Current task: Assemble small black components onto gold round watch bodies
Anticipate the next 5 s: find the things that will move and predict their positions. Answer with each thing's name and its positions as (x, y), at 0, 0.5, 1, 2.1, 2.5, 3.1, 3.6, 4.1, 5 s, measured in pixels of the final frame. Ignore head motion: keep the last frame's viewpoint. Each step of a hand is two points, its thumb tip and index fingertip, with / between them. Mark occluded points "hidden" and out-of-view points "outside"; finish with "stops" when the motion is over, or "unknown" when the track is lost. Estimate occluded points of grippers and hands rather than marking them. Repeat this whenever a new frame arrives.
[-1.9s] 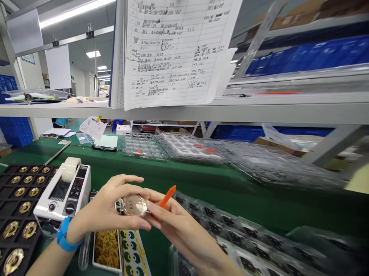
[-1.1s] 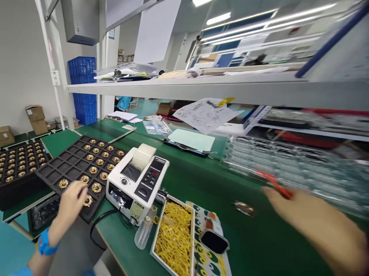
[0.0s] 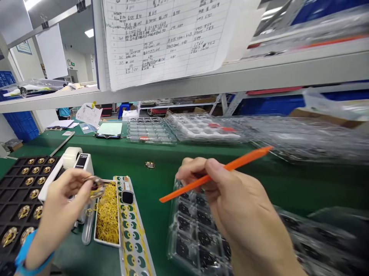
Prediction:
orange plastic stick: (216, 174) (180, 189) (140, 198) (201, 189) (183, 193) (157, 191) (166, 184) (151, 169) (227, 182)
gold round watch body: (94, 187) (114, 160) (107, 157) (116, 168) (112, 174) (126, 179) (119, 166) (101, 157) (113, 170)
yellow ring-shaped backing film: hidden (116, 161) (110, 159) (120, 169) (123, 171) (128, 176) (132, 181) hidden hidden
left hand: (94, 182)/(90, 182) (116, 159)/(116, 147) (111, 155)/(112, 146) (127, 172)/(126, 156) (129, 175)/(124, 171) (128, 186)/(138, 169) (122, 173)/(124, 157) (105, 163)/(103, 146) (117, 174)/(124, 160)
right hand: (204, 156)/(178, 182) (149, 178)/(139, 182) (136, 195)/(116, 189) (178, 172)/(158, 165) (159, 175)/(142, 179) (138, 175)/(133, 179) (137, 179)/(143, 190) (142, 171)/(136, 170) (195, 173)/(196, 179)

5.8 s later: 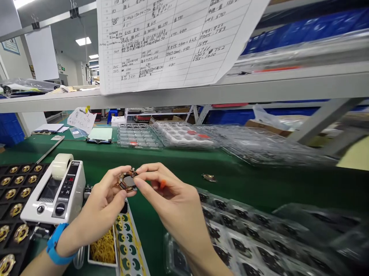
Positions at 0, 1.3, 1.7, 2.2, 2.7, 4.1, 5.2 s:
orange plastic stick: (163, 184) (153, 184) (151, 180) (163, 229) (155, 214) (157, 215) (161, 195)
gold round watch body: (128, 181) (123, 183) (124, 182) (120, 186) (122, 192) (117, 192) (123, 180)
left hand: (125, 188)/(134, 168) (127, 181)/(126, 175) (127, 181)/(127, 176) (125, 186)/(117, 186) (128, 189)/(130, 183) (129, 192)/(121, 191) (121, 186)/(130, 174)
right hand: (137, 177)/(135, 186) (128, 179)/(125, 179) (130, 177)/(133, 187) (132, 200)/(124, 203) (132, 186)/(127, 189) (131, 187)/(127, 195) (128, 183)/(129, 194)

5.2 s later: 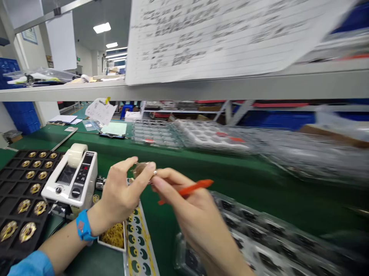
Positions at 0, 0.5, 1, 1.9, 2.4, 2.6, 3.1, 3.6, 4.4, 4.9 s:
orange plastic stick: (187, 190) (199, 191) (212, 191) (180, 176) (179, 174) (177, 175) (174, 175) (175, 176) (174, 169) (147, 159)
gold round watch body: (144, 172) (159, 167) (175, 161) (147, 182) (150, 181) (149, 182) (147, 180) (149, 183) (152, 159) (148, 171)
left hand: (140, 178)/(153, 166) (49, 215)/(65, 221) (74, 210)/(78, 220) (143, 177)/(134, 190) (145, 175)/(134, 189) (144, 177)/(133, 190) (138, 175)/(125, 184) (156, 190)/(169, 177) (101, 170)/(109, 163) (47, 235)/(55, 233)

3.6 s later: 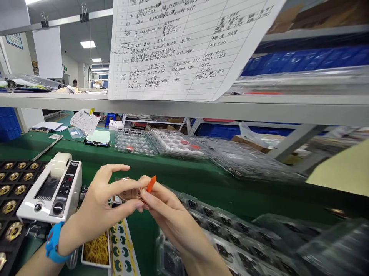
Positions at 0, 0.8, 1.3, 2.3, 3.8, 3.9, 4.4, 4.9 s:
orange plastic stick: (150, 186) (150, 177) (128, 167) (199, 181) (143, 213) (142, 213) (167, 208) (144, 212)
gold round watch body: (130, 191) (133, 167) (129, 178) stops
gold round watch body: outside outside outside (29, 201) (110, 169) (109, 169) (120, 174) (116, 171)
yellow ring-shaped backing film: hidden hidden hidden hidden (109, 170) (108, 169) (119, 174) (115, 171)
left hand: (135, 199)/(146, 186) (85, 182)/(93, 175) (21, 265)/(31, 260) (26, 197)/(18, 199) (110, 166)/(113, 155) (112, 168)/(113, 155) (128, 181)/(119, 158) (120, 177)/(118, 159)
right hand: (140, 188)/(133, 199) (139, 164)/(138, 174) (123, 166)/(127, 174) (183, 166)/(182, 189) (138, 206)/(120, 206) (139, 207)/(119, 206) (145, 192)/(136, 187) (136, 196)/(118, 190)

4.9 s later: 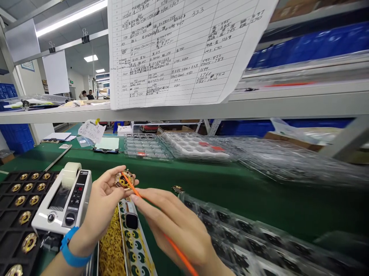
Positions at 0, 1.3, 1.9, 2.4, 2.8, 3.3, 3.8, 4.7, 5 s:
orange plastic stick: (159, 226) (175, 213) (136, 194) (233, 236) outside (257, 228) (204, 202) (186, 207) (177, 208)
gold round watch body: (125, 181) (146, 195) (117, 173) (120, 174) (130, 180) (141, 190) (154, 195) (151, 194) (146, 194)
small flat black component: hidden hidden hidden hidden hidden (183, 205) (154, 197) (148, 196) (145, 196)
left hand: (130, 187)/(127, 168) (143, 204)/(153, 182) (113, 180)/(116, 162) (114, 181)/(117, 161) (124, 186)/(126, 166) (137, 192)/(144, 176) (149, 205)/(158, 181) (150, 199)/(154, 183) (150, 194)/(149, 185)
right hand: (148, 208)/(129, 201) (156, 195)/(152, 205) (129, 194)/(134, 202) (215, 227)/(227, 235) outside (196, 203)/(190, 213) (159, 193)/(162, 205) (157, 193)/(154, 200) (155, 192)/(150, 200)

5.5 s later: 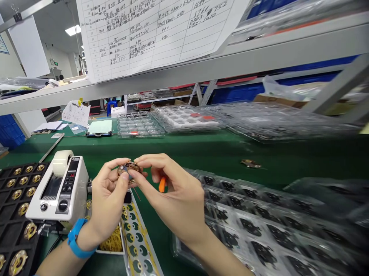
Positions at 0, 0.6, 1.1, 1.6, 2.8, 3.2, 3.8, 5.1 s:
orange plastic stick: (163, 184) (169, 173) (169, 173) (169, 173) (153, 181) (187, 218) (178, 224) (164, 202)
gold round watch body: (130, 173) (133, 173) (133, 173) (134, 175) (128, 170) (131, 197) (121, 176) (124, 182)
left hand: (133, 170)/(131, 163) (131, 172)/(132, 163) (132, 173)/(134, 163) (131, 174)/(135, 164) (127, 172)/(134, 174) unknown
right hand: (135, 169)/(135, 171) (134, 168)/(137, 177) (136, 168)/(141, 180) (136, 169)/(142, 182) (137, 168)/(136, 176) (144, 203)/(133, 210) (134, 196)/(123, 204) (133, 177)/(130, 178)

